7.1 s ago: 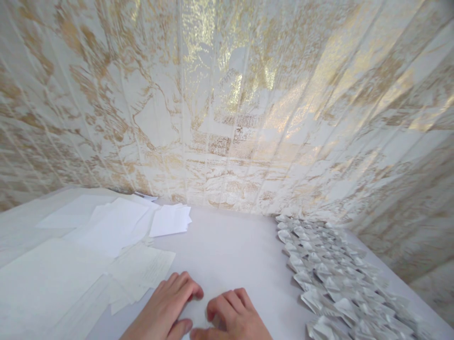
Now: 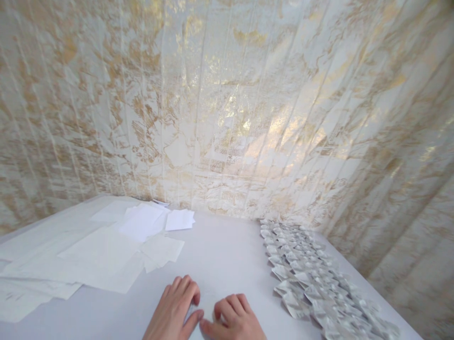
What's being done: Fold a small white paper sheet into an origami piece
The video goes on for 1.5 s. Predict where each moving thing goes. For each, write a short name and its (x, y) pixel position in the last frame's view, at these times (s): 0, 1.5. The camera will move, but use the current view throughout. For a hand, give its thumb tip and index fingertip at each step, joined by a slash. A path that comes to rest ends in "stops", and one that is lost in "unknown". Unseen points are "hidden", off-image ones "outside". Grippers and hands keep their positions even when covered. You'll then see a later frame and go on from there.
left hand: (193, 311)/(198, 310) (205, 311)/(211, 327)
right hand: (208, 319)/(203, 323) (222, 315)/(215, 316)

